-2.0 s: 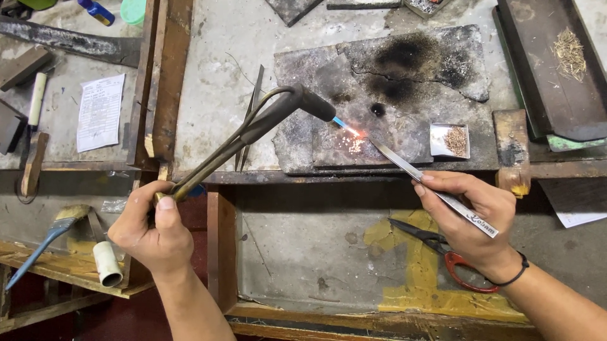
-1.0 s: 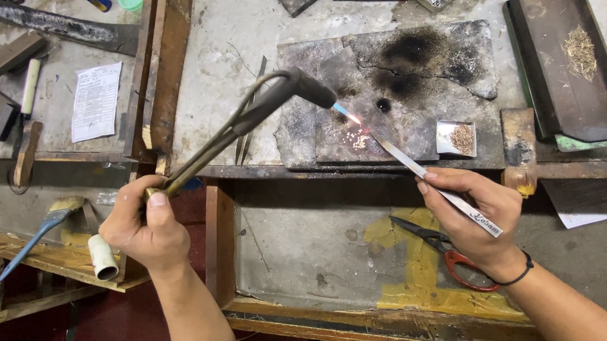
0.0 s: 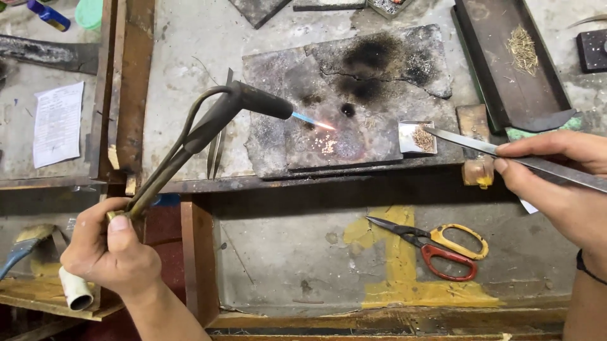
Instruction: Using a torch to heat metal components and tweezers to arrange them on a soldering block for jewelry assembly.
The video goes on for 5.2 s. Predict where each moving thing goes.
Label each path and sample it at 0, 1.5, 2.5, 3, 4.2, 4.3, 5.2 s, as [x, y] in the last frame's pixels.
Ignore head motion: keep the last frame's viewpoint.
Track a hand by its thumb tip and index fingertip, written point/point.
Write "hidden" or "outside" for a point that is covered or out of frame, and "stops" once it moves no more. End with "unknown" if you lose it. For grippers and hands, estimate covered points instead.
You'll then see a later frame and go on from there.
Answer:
brass gas torch with black head: [193, 144] [195, 147] [202, 146] [204, 147] [213, 143] stops
long steel tweezers: [517, 158] [471, 152] [463, 149] [469, 150] [412, 172] stops
right hand: [500, 159]/[501, 150] [448, 146]/[455, 137] [442, 141]/[448, 135] [447, 142]/[452, 139] [397, 169]/[404, 161] [398, 163]/[405, 159] [396, 163]/[405, 157]

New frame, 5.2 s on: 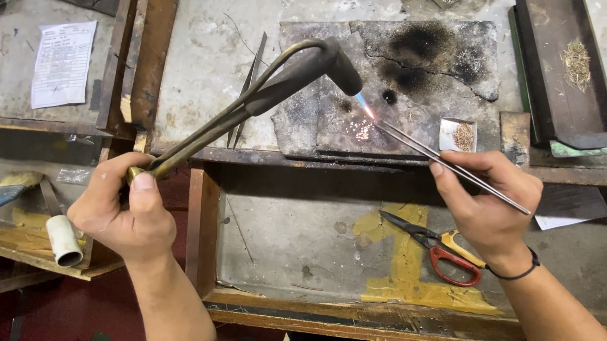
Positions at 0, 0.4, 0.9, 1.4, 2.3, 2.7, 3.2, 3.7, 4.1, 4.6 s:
brass gas torch with black head: [251, 107] [250, 105] [248, 105] [251, 104] [275, 108] [282, 106] stops
long steel tweezers: [453, 168] [446, 168] [451, 165] [450, 163] [491, 159] [487, 159] [481, 158] [480, 159] [478, 159] [469, 156]
left hand: [140, 174]/[150, 159] [140, 174]/[150, 159] [138, 175]/[149, 160] [142, 174]/[152, 160] [162, 168]/[171, 161] [170, 167]/[177, 158] [171, 169]/[179, 160] [174, 168]/[181, 159] [172, 166]/[180, 159] [168, 167]/[175, 160]
right hand: [438, 161]/[449, 155] [431, 162]/[442, 155] [437, 158]/[448, 153] [437, 157]/[447, 152] [473, 150]/[477, 150] [467, 149]/[470, 148] [462, 150]/[466, 148] [461, 151]/[467, 147] [461, 151]/[467, 148] [452, 149]/[456, 145]

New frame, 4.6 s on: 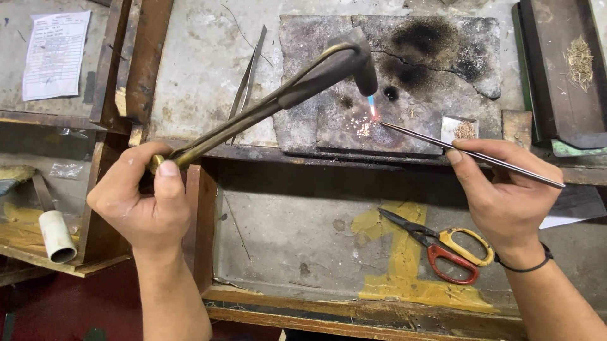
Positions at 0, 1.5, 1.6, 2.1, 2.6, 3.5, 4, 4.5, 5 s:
brass gas torch with black head: [283, 100] [262, 99] [260, 101] [260, 102] [261, 102] [263, 101] [266, 102] [270, 101] [277, 100]
long steel tweezers: [472, 154] [539, 152] [560, 154] [565, 155] [565, 157] [516, 159] [515, 160] [508, 172] [485, 164]
left hand: [164, 162]/[171, 154] [148, 168]/[156, 150] [150, 168]/[158, 149] [151, 165]/[157, 150] [152, 165]/[158, 151] [153, 166]/[159, 151] [154, 165]/[161, 151] [155, 166]/[160, 151] [161, 163]/[168, 154]
right hand: [455, 147]/[460, 143] [542, 151]/[550, 147] [561, 153]/[568, 150] [555, 151]/[566, 147] [555, 155]/[563, 150] [499, 150]/[511, 146] [497, 146]/[504, 146] [487, 160]/[496, 156] [469, 156]/[477, 157]

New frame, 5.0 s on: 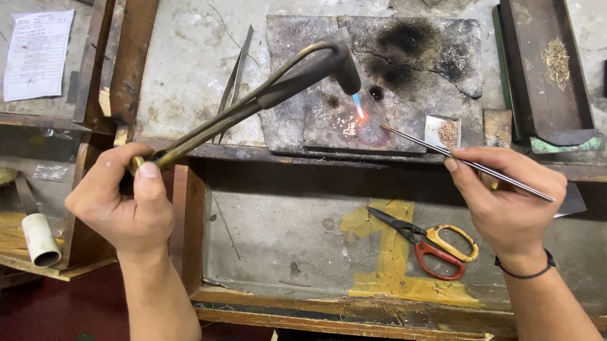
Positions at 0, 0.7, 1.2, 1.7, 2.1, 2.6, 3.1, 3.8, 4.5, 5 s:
brass gas torch with black head: [263, 100] [274, 101] [277, 100] [277, 101] [274, 100] [247, 96] [264, 101] [268, 102] stops
long steel tweezers: [467, 162] [455, 153] [455, 153] [453, 151] [455, 152] [457, 152] [466, 158] [463, 158] stops
left hand: [145, 163]/[153, 155] [157, 160]/[166, 151] [158, 159]/[164, 151] [157, 159]/[164, 152] [152, 161]/[160, 152] [126, 164]/[136, 151] [140, 162]/[149, 154] [145, 161]/[154, 154] stops
right hand: [452, 154]/[459, 155] [440, 145]/[448, 144] [440, 144]/[448, 142] [440, 144]/[449, 140] [443, 146]/[451, 140] [445, 144]/[452, 143] [451, 149]/[459, 148] stops

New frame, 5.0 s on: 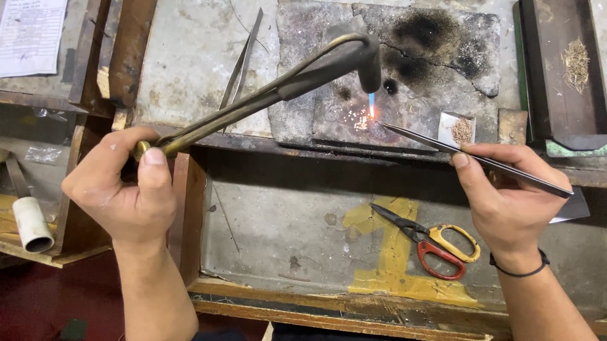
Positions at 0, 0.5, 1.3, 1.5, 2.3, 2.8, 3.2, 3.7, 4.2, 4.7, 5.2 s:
brass gas torch with black head: [283, 92] [284, 93] [287, 93] [288, 92] [281, 90] [283, 93] [284, 93] [278, 90] [253, 85] [243, 87] [240, 90]
long steel tweezers: [475, 158] [475, 157] [470, 156] [469, 156] [468, 157] [468, 158] [470, 159] [469, 158] [492, 164] [576, 164] [585, 167]
left hand: [151, 148]/[159, 141] [152, 148]/[160, 145] [154, 149]/[161, 143] [154, 149]/[162, 143] [148, 150]/[157, 143] [148, 151]/[157, 143] [148, 149]/[158, 144] [144, 150]/[153, 140] [130, 152]/[141, 136] [128, 154]/[137, 137] [127, 154]/[136, 137]
right hand: [463, 150]/[470, 148] [462, 148]/[470, 148] [457, 147]/[466, 145] [457, 148]/[465, 144] [456, 149]/[464, 145] [454, 150]/[464, 146] [456, 150]/[464, 146] [455, 150]/[463, 147] [474, 154]/[483, 149] [562, 154]/[570, 154] [562, 153]/[573, 151]

